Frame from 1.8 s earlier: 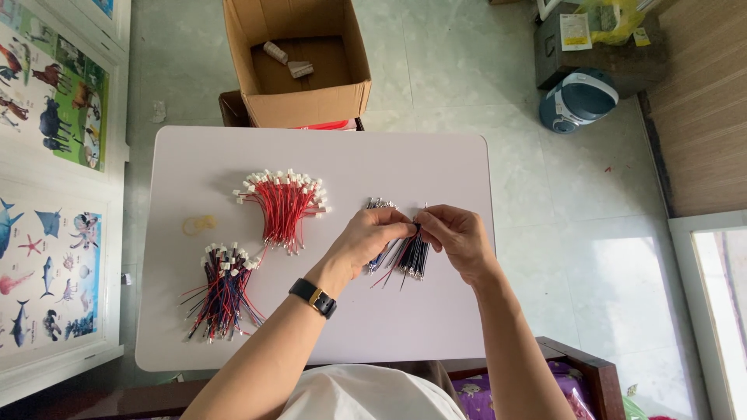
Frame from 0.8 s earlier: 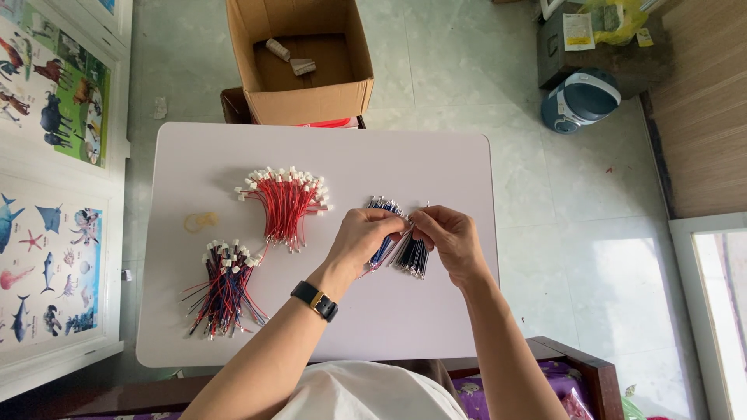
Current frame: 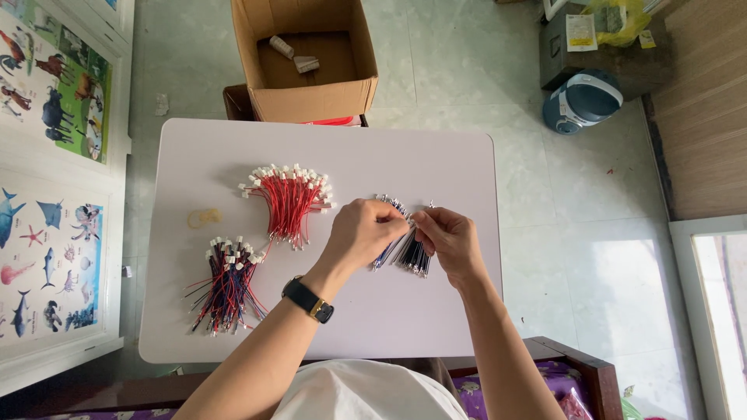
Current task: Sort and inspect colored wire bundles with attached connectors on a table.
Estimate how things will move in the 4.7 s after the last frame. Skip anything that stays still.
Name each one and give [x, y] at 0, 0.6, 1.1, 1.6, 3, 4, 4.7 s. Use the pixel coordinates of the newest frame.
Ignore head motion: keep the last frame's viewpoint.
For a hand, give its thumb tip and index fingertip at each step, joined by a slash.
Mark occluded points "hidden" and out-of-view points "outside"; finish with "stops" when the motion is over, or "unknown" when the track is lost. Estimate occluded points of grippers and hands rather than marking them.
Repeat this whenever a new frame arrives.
red and dark wires with white connector: [404, 231] [409, 225] [401, 225] [379, 223] hidden hidden hidden
red wire with white connector: hidden hidden hidden hidden [427, 195] [458, 266] [419, 278]
left hand: [402, 224]/[400, 239] [406, 228]/[397, 244] [398, 228]/[392, 239] [382, 231]/[376, 241] [360, 221]/[352, 219] [412, 233]/[404, 231] [412, 227]/[409, 221]
right hand: [420, 214]/[415, 222] [421, 213]/[411, 217] [415, 212]/[406, 215] [392, 216]/[385, 220] [472, 192]/[466, 189] [465, 239]/[464, 242] [430, 246]/[434, 249]

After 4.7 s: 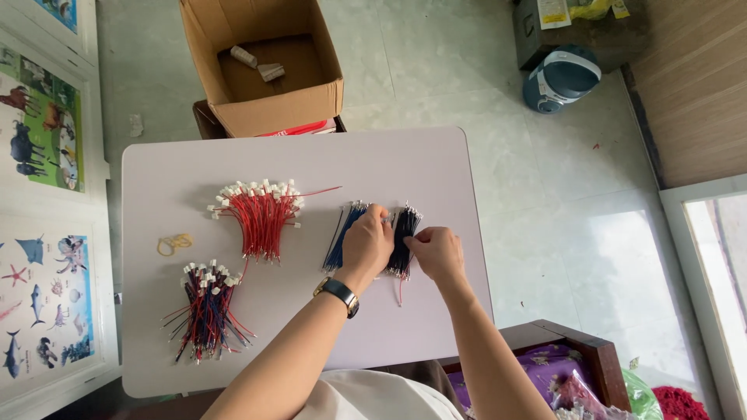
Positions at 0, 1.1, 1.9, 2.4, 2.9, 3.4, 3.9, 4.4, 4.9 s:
red wire with white connector: [402, 275] [388, 239] [369, 205] [352, 216] [330, 213] [218, 331] hidden hidden hidden
red wire with white connector: hidden hidden hidden hidden hidden hidden [269, 208] [355, 198] [446, 250]
left hand: [387, 226]/[384, 220] [392, 221]/[394, 225] [377, 232]/[374, 237] [373, 235]/[368, 241] [362, 245]/[354, 250] [218, 298]/[219, 302] [269, 265]/[271, 266] [334, 229]/[327, 228] [399, 233]/[400, 235]
right hand: [409, 243]/[414, 245] [407, 211]/[404, 213] [398, 217]/[390, 209] [394, 223]/[382, 216] [370, 237]/[361, 229] [286, 221]/[279, 218] [279, 201]/[275, 194] [366, 189]/[370, 167] [483, 221]/[484, 207]

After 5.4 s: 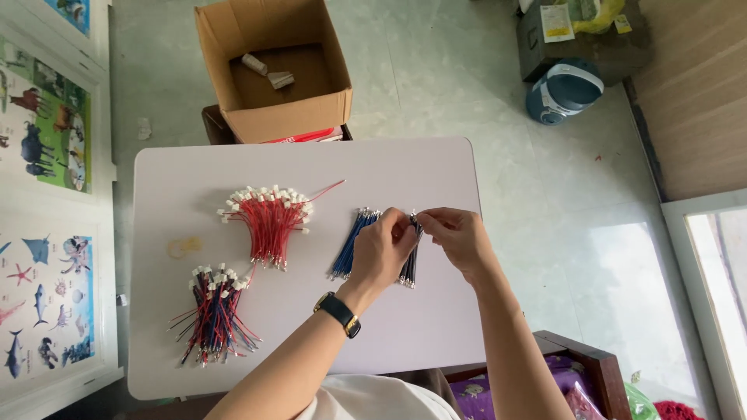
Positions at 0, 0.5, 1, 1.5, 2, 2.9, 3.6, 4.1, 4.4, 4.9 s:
red wire with white connector: [416, 233] [394, 251] [391, 247] [387, 225] [385, 221] [383, 216] [376, 217] [371, 216] [367, 217] [360, 217]
left hand: [412, 230]/[408, 234] [394, 224]/[394, 224] [388, 224]/[388, 224] [379, 230]/[380, 235] [378, 230]/[376, 237] [376, 223]/[372, 231] [368, 221]/[374, 229] [362, 218]/[361, 228] [357, 220]/[356, 226] [357, 221]/[355, 230]
right hand: [421, 219]/[420, 220] [400, 211]/[397, 218] [393, 212]/[392, 224] [404, 217]/[394, 205] [402, 215]/[396, 207] [399, 213]/[393, 206] [387, 212]/[385, 205] [382, 213]/[380, 207] [380, 213]/[376, 209] [372, 220]/[370, 215]

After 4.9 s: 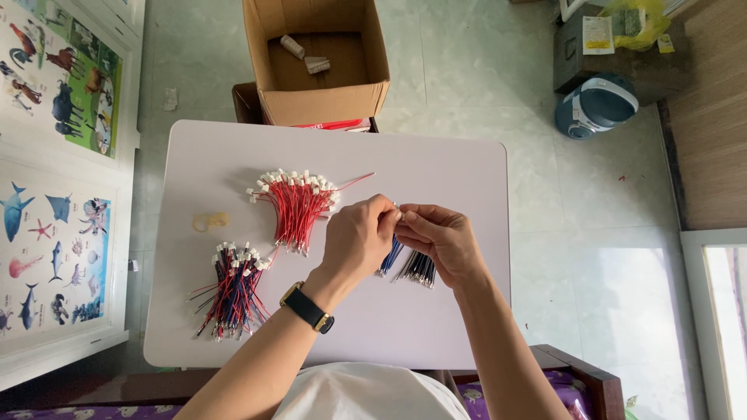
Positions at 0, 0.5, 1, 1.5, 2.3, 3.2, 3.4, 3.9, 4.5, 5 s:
red wire with white connector: [398, 210] [388, 211] [347, 218] hidden hidden hidden hidden hidden hidden hidden
red wire with white connector: hidden hidden hidden hidden [328, 203] [487, 270] [473, 273] [452, 243] [432, 246] [436, 242]
left hand: [396, 214]/[392, 223] [389, 220]/[382, 229] [346, 226]/[345, 235] [271, 265]/[273, 272] [354, 229]/[352, 233] [436, 236]/[431, 238] [438, 235]/[430, 237] [445, 236]/[435, 237] [446, 228]/[443, 232] [432, 226]/[433, 229]
right hand: [410, 215]/[407, 210] [401, 213]/[397, 208] [357, 218]/[355, 212] [314, 235]/[314, 231] [335, 191]/[332, 181] [521, 252]/[520, 249] [501, 244]/[497, 248] [465, 217]/[461, 215] [456, 214]/[450, 214] [456, 212]/[452, 214]

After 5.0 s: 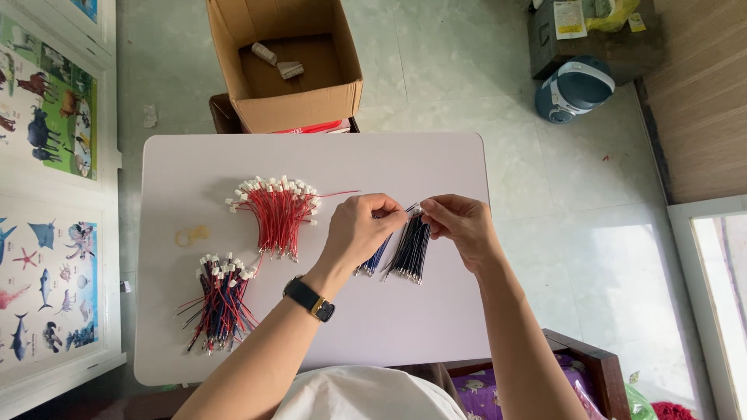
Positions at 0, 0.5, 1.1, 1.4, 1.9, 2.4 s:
red wire with white connector: [409, 236] [397, 248] [402, 229] [405, 225] [395, 218] [384, 213]
left hand: [402, 219]/[404, 222] [399, 220]/[396, 223] [399, 227]/[397, 230] [399, 228]/[395, 234] [395, 226]/[387, 232] [387, 222]/[383, 232]
right hand: [426, 203]/[424, 206] [416, 205]/[415, 209] [416, 201]/[412, 206] [420, 201]/[414, 205] [411, 201]/[406, 204] [397, 203]/[392, 205]

